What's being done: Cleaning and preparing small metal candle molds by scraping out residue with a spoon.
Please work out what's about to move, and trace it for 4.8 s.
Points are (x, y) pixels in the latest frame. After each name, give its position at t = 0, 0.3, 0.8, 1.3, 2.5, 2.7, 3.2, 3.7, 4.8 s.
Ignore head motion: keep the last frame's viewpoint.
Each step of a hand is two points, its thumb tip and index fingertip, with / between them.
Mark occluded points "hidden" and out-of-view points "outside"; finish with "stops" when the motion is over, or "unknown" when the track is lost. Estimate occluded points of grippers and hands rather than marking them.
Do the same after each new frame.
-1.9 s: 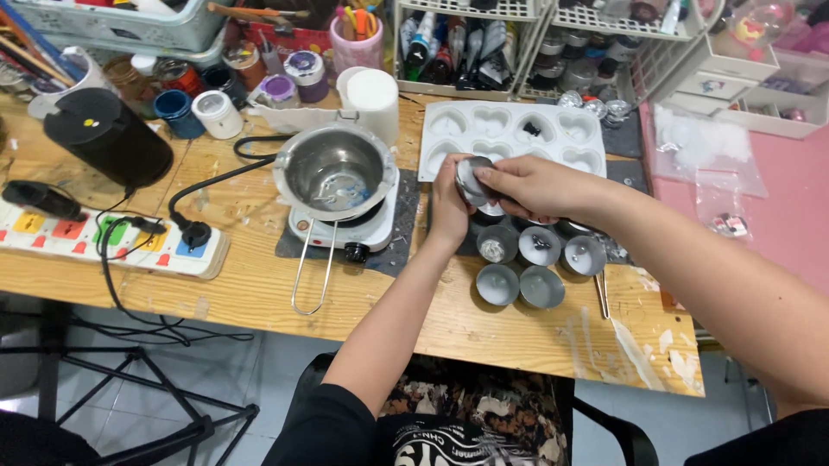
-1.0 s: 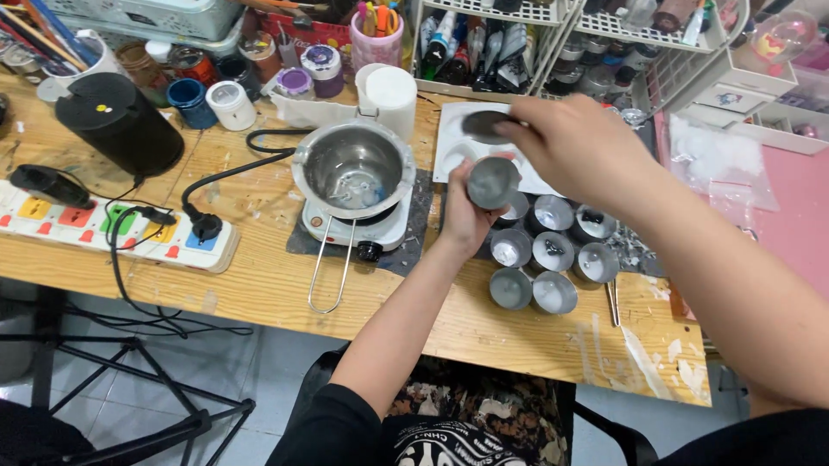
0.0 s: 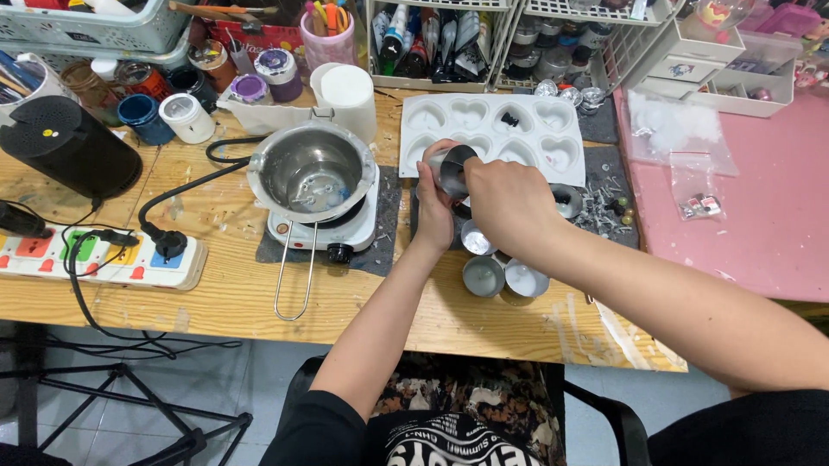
metal spoon: (457, 173) (462, 183) (466, 190) (467, 196) (445, 173) (360, 144) (390, 127) (483, 182) (459, 192)
small metal candle mold cup: (451, 172) (459, 184) (467, 190) (469, 196) (447, 188) (455, 189) (456, 180) (471, 177) (458, 192)
left hand: (415, 161)/(453, 146) (428, 162)/(467, 159) (446, 162)/(484, 174) (454, 167)/(463, 206) (424, 165)/(451, 200) (447, 176)/(447, 194) (425, 153)/(465, 190) (431, 164)/(472, 154) (423, 170)/(457, 166)
right hand: (484, 192)/(484, 182) (490, 202)/(489, 192) (494, 207)/(497, 198) (494, 213)/(497, 206) (431, 165)/(456, 197) (351, 161)/(386, 160) (404, 133)/(415, 125) (496, 186)/(524, 186) (490, 212)/(488, 203)

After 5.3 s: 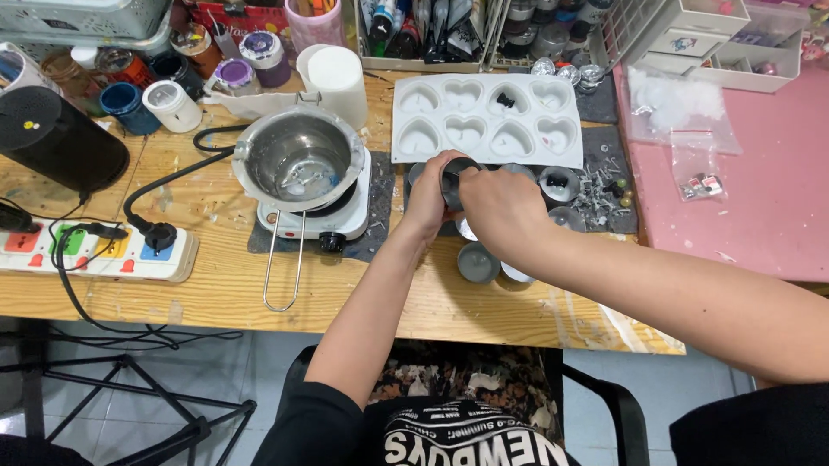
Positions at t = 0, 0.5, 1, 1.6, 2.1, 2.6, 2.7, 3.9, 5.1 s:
metal spoon: (456, 184) (459, 200) (467, 197) (481, 192) (419, 152) (330, 135) (331, 135) (333, 136) (471, 138)
small metal candle mold cup: (460, 183) (461, 200) (470, 202) (465, 182) (445, 178) hidden hidden hidden (454, 172)
left hand: (441, 152)/(467, 166) (456, 174)/(456, 200) (457, 173)/(471, 195) (445, 156)/(469, 163) (427, 155)/(443, 170) (448, 165)/(454, 176) (442, 158)/(451, 171) (430, 155)/(448, 160) (424, 146)/(454, 149)
right hand: (482, 202)/(484, 193) (484, 214)/(486, 211) (487, 217)/(488, 218) (465, 187)/(485, 214) (419, 148)/(439, 181) (326, 164)/(374, 128) (332, 166)/(375, 130) (320, 162)/(387, 135) (486, 151)/(485, 148)

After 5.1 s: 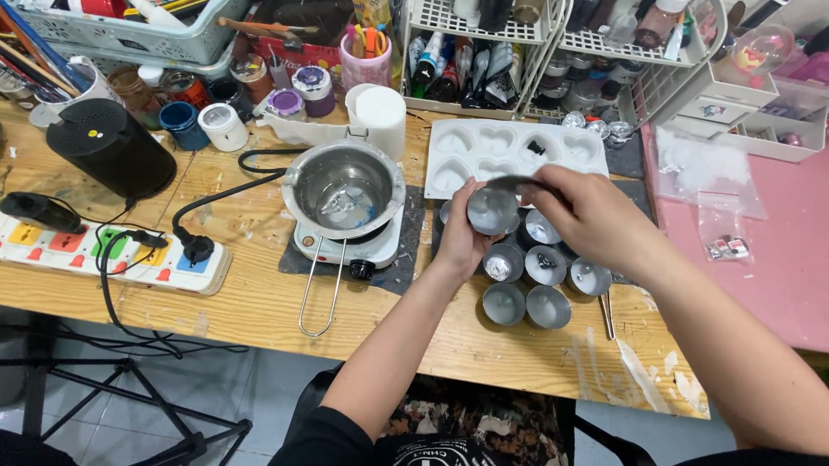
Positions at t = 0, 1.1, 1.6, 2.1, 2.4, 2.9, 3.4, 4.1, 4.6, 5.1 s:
metal spoon: (518, 183) (530, 207) (520, 218) (506, 218) (511, 205) (510, 213) (499, 217) (503, 231) (508, 229) (512, 236)
small metal candle mold cup: (491, 210) (509, 220) (504, 218) (497, 219) (510, 202) (502, 215) (494, 218) (503, 232) stops
left hand: (464, 183)/(492, 188) (476, 189)/(510, 185) (475, 190)/(508, 189) (469, 192)/(497, 193) (482, 190)/(513, 189) (474, 184)/(508, 186) (468, 185)/(503, 191) (492, 199)/(518, 214) (481, 192)/(514, 208) (479, 197)/(512, 210)
right hand: (532, 196)/(530, 193) (547, 220)/(567, 230) (552, 235)/(563, 239) (541, 243)/(543, 234) (544, 225)/(547, 226) (542, 234)/(545, 236) (524, 238)/(521, 240) (531, 251)/(530, 252) (512, 246)/(523, 256) (508, 239)/(531, 256)

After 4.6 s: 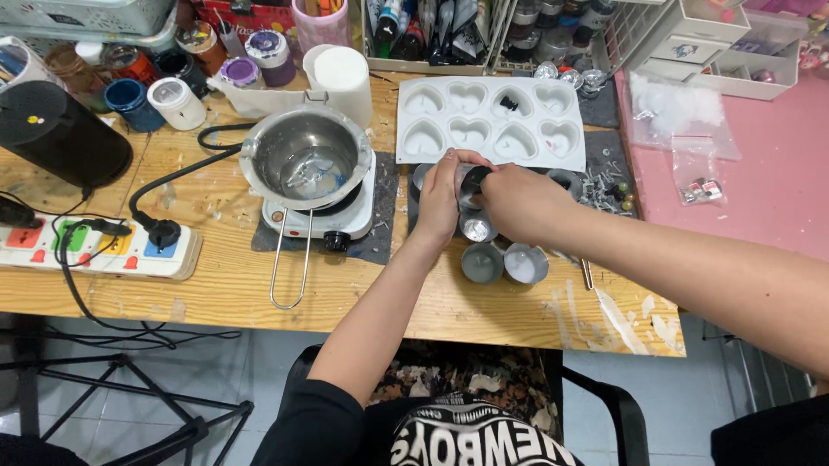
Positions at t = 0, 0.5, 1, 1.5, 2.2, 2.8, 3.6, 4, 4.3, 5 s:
metal spoon: (477, 186) (481, 192) (482, 184) (474, 184) (471, 184) (346, 126) (481, 183) (474, 175) (479, 179) (489, 187)
small metal candle mold cup: (471, 185) (471, 186) (473, 180) (473, 184) (461, 179) (454, 186) (467, 177) (471, 170) (475, 179) (480, 183)
left hand: (447, 150)/(482, 164) (442, 154)/(477, 165) (449, 151)/(480, 160) (453, 154)/(480, 161) (435, 152)/(461, 153) (426, 147)/(445, 140) (433, 143)/(463, 148) (440, 147)/(472, 138) (441, 149)/(479, 149) (456, 152)/(491, 163)
right hand: (482, 204)/(495, 213) (476, 196)/(502, 212) (482, 192)/(499, 200) (501, 211)/(496, 206) (465, 189)/(496, 215) (345, 152)/(398, 131) (528, 196)/(526, 186) (510, 181)/(515, 182) (508, 192)/(509, 189) (491, 198)/(498, 200)

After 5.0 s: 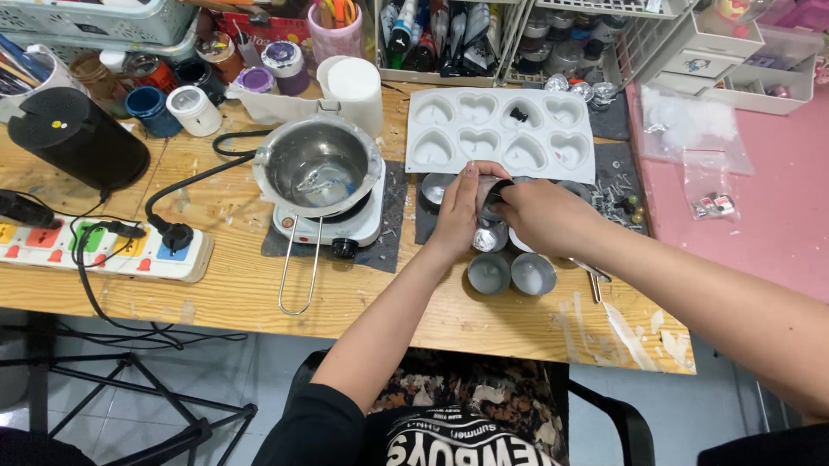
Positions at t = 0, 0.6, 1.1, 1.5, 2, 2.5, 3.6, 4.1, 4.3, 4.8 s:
metal spoon: (500, 199) (501, 196) (416, 144) (377, 121) (479, 194) (487, 196) (493, 195) (462, 177) (447, 167) (366, 135)
small metal candle mold cup: (491, 195) (494, 188) (477, 196) (467, 189) (474, 182) (481, 190) (477, 180) (461, 170) (461, 178) (464, 177)
left hand: (468, 165)/(503, 177) (471, 162)/(504, 169) (453, 173)/(467, 174) (428, 161)/(453, 149) (437, 164)/(472, 156) (451, 161)/(490, 169) (444, 165)/(478, 159) (413, 158)/(447, 150) (423, 159)/(455, 158) (445, 183)/(457, 193)
right hand: (501, 211)/(509, 213) (495, 200)/(509, 225) (416, 152)/(445, 186) (375, 131)/(417, 138) (524, 204)/(524, 200) (518, 209)/(522, 207) (479, 187)/(490, 218) (467, 183)/(486, 212) (445, 165)/(468, 201) (363, 180)/(410, 138)

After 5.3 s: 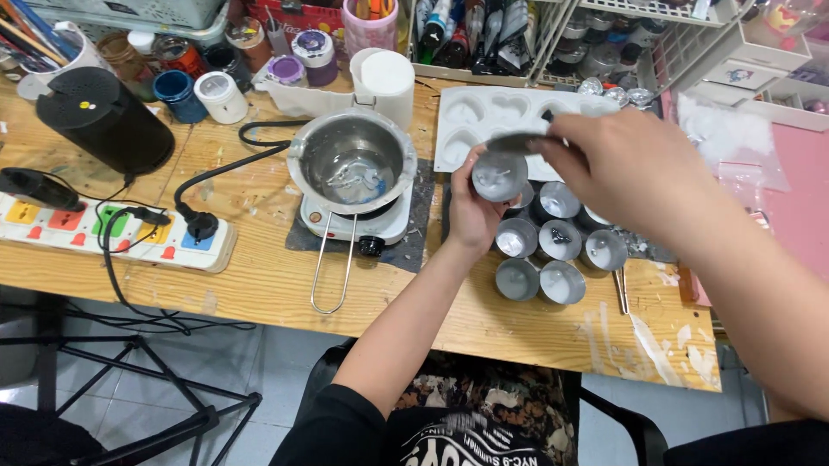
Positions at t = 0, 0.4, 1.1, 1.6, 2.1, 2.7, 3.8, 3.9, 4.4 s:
metal spoon: (521, 142) (516, 180) (523, 186) (530, 184) (524, 180) (518, 191) (520, 180) (508, 169) (418, 135)
small metal candle mold cup: (499, 175) (510, 181) (518, 198) (524, 197) (521, 198) (518, 201) (511, 181) (508, 187) (514, 194)
left hand: (467, 160)/(494, 149) (478, 162)/(510, 153) (492, 163)/(522, 177) (505, 166)/(529, 182) (503, 167)/(530, 181) (501, 168)/(523, 186) (493, 152)/(518, 158) (471, 153)/(497, 155) (485, 161)/(508, 171)
right hand: (548, 149)/(560, 152) (557, 180)/(562, 182) (559, 199)/(560, 191) (572, 187)/(569, 184) (570, 191)/(566, 181) (556, 208)/(557, 207) (524, 186)/(537, 212) (512, 173)/(531, 206) (402, 150)/(442, 145)

